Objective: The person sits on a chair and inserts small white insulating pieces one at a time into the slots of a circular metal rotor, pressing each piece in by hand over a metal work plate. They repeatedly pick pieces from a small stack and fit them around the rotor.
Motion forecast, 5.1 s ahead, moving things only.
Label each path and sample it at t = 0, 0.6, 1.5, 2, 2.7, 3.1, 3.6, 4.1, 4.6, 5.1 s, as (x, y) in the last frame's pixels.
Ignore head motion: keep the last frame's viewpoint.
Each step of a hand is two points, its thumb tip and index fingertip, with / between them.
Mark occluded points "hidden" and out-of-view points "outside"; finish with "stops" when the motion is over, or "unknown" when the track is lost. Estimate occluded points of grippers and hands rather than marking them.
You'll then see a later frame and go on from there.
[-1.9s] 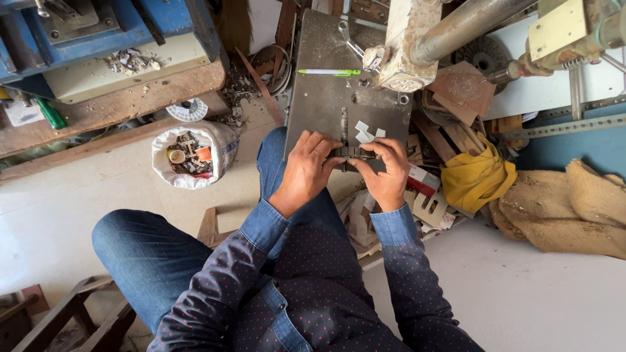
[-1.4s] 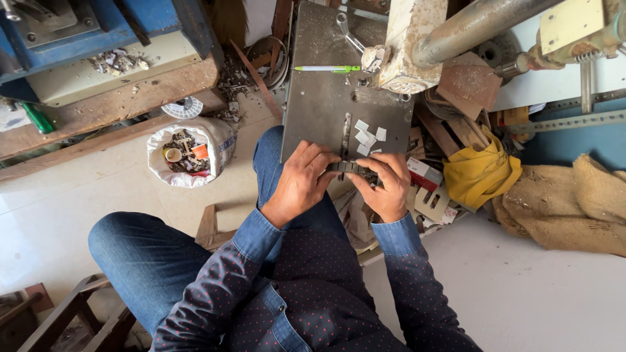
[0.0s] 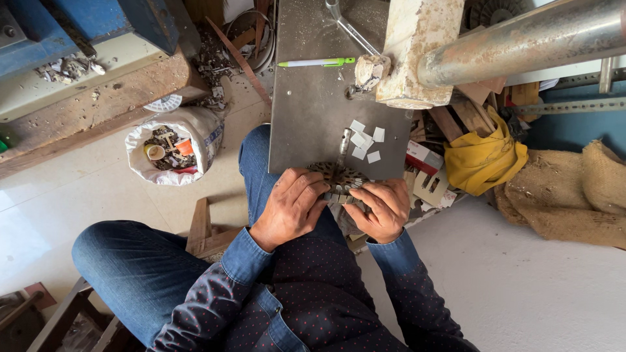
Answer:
slotted circular metal rotor with shaft: (337, 184) (339, 156) stops
small white insulating piece: (379, 135) (379, 135) (379, 135) (379, 135) (386, 130) (363, 183) (301, 233) (292, 256) (293, 256) (292, 263)
left hand: (326, 203)/(326, 185) (332, 163)/(325, 143) (327, 148)/(323, 121) (328, 144)/(321, 122) (323, 151)/(307, 124) (318, 198)/(317, 188) (297, 221)/(299, 218) (294, 240)/(293, 238) (293, 240)/(294, 241) (292, 244)/(292, 243)
right hand: (343, 200)/(355, 188) (352, 158)/(356, 139) (383, 129)/(389, 112) (377, 133)/(383, 116) (381, 126)/(387, 120) (371, 167)/(369, 159) (318, 206)/(318, 196) (306, 235)/(308, 231) (304, 235)/(309, 231) (303, 242)/(307, 236)

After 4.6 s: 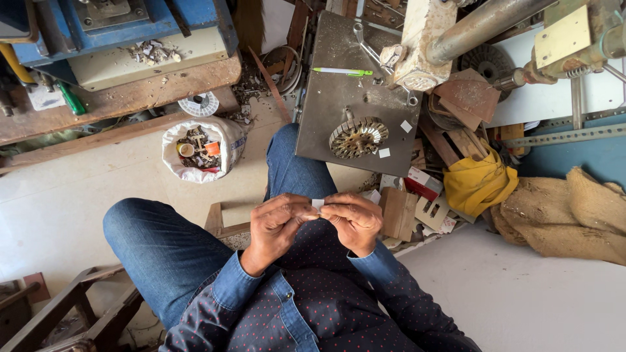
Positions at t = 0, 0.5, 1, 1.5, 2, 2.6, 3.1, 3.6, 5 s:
slotted circular metal rotor with shaft: (358, 138) (358, 138) (358, 138) (358, 138) (358, 138) (358, 138) (356, 138) (346, 140) (346, 142)
small white insulating piece: (317, 203) (316, 209) (314, 210) (315, 212) (316, 207) (324, 200) (359, 155) (356, 145) (348, 143)
left hand: (310, 213)/(312, 211) (310, 216)/(310, 213) (312, 217)/(311, 213) (312, 216)/(310, 213) (313, 214)/(312, 212) (317, 207)/(318, 203) (338, 144)/(334, 121) (333, 144)/(330, 132) (333, 148)/(331, 134)
right hand: (320, 212)/(326, 205) (319, 217)/(324, 209) (318, 216)/(323, 209) (318, 216)/(322, 210) (321, 211)/(323, 210) (327, 208)/(324, 197) (357, 163)/(361, 152) (352, 149)/(358, 142) (344, 147)/(351, 143)

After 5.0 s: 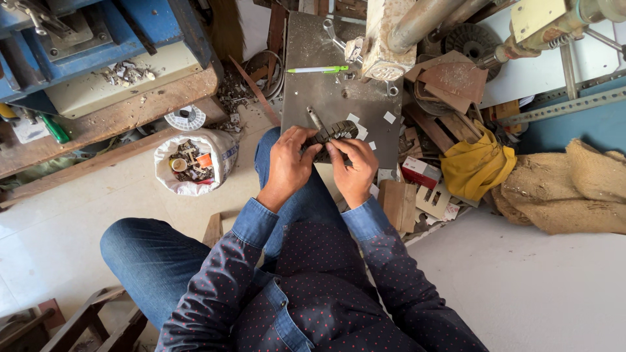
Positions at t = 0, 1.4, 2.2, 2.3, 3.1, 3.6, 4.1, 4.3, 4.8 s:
slotted circular metal rotor with shaft: (330, 140) (333, 146) (334, 149) (334, 155) (335, 173) (335, 171) (335, 155) (333, 144) (330, 135)
left hand: (318, 147)/(315, 133) (327, 155)/(322, 137) (330, 159)/(323, 143) (330, 164)/(324, 150) (325, 194)/(324, 178) (326, 192)/(326, 173) (328, 167)/(328, 149) (329, 158)/(328, 139) (328, 142)/(322, 125)
right hand: (329, 145)/(334, 140) (338, 153)/(350, 133) (340, 158)/(350, 141) (341, 161)/(351, 147) (343, 195)/(348, 183) (345, 194)/(350, 180) (344, 165)/(350, 149) (344, 149)/(344, 134) (339, 128)/(337, 114)

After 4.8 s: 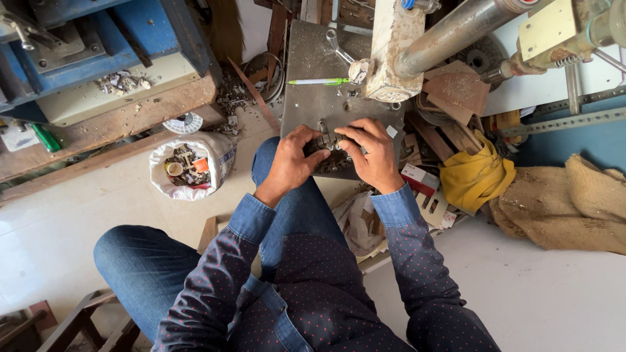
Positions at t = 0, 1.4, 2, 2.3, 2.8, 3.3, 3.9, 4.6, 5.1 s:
small white insulating piece: (391, 131) (391, 128) (370, 166) (311, 211) (296, 217) (297, 219) (298, 226) (295, 232) (298, 232)
left hand: (328, 154)/(322, 136) (329, 157)/(318, 132) (313, 198)/(306, 186) (307, 214)/(305, 209) (286, 223)/(286, 219) (290, 229)/(291, 227) (293, 233)/(293, 231) stops
right hand: (339, 142)/(338, 128) (388, 129)/(397, 122) (371, 177)/(374, 167) (314, 216)/(316, 211) (305, 220)/(305, 210) (304, 230)/(306, 223) (304, 233)/(307, 226) (300, 238)/(304, 229) (304, 233)/(308, 226)

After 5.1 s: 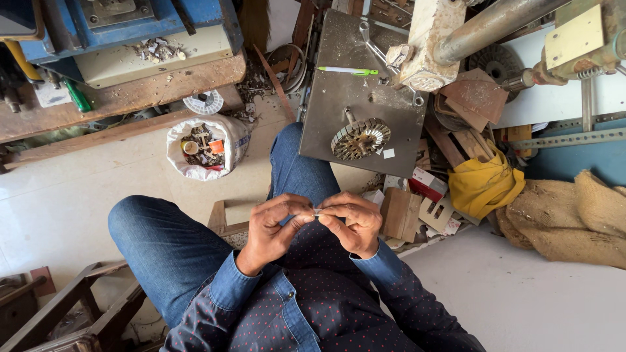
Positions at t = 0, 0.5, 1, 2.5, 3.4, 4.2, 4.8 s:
small white insulating piece: (316, 212) (319, 204) (329, 195) (362, 144) hidden hidden hidden
left hand: (312, 217)/(310, 213) (315, 211)/(315, 207) (320, 200)/(323, 196) (346, 148)/(345, 134) (347, 152)/(346, 137) (345, 153)/(347, 138) (357, 159)/(355, 137)
right hand: (320, 215)/(325, 209) (323, 210)/(326, 199) (330, 204)/(332, 188) (360, 146)/(368, 146) (358, 150)/(365, 146) (363, 154)/(379, 132) (368, 153)/(384, 135)

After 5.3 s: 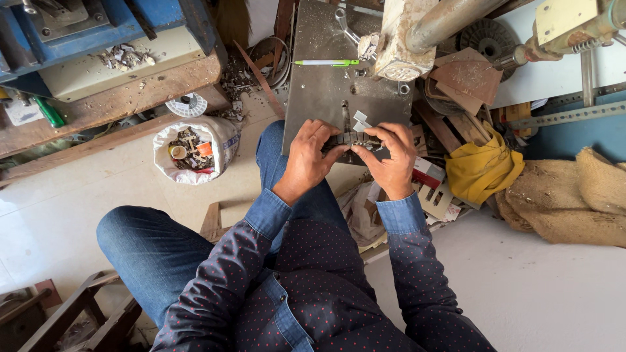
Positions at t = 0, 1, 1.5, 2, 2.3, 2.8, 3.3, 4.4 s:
slotted circular metal rotor with shaft: (348, 141) (347, 172) (348, 172) (349, 171) (350, 170) (349, 155) (347, 145) (346, 136)
left hand: (344, 149)/(338, 133) (335, 191)/(335, 173) (336, 190)/(336, 173) (337, 189)/(337, 171) (337, 186)/(337, 169) (342, 165)/(340, 147) (339, 156)/(342, 139) (343, 144)/(336, 127)
right hand: (353, 147)/(368, 130) (352, 190)/(363, 179) (353, 189)/(364, 180) (355, 187)/(366, 178) (354, 183)/(366, 175) (357, 163)/(366, 145) (355, 148)/(362, 131) (357, 129)/(358, 113)

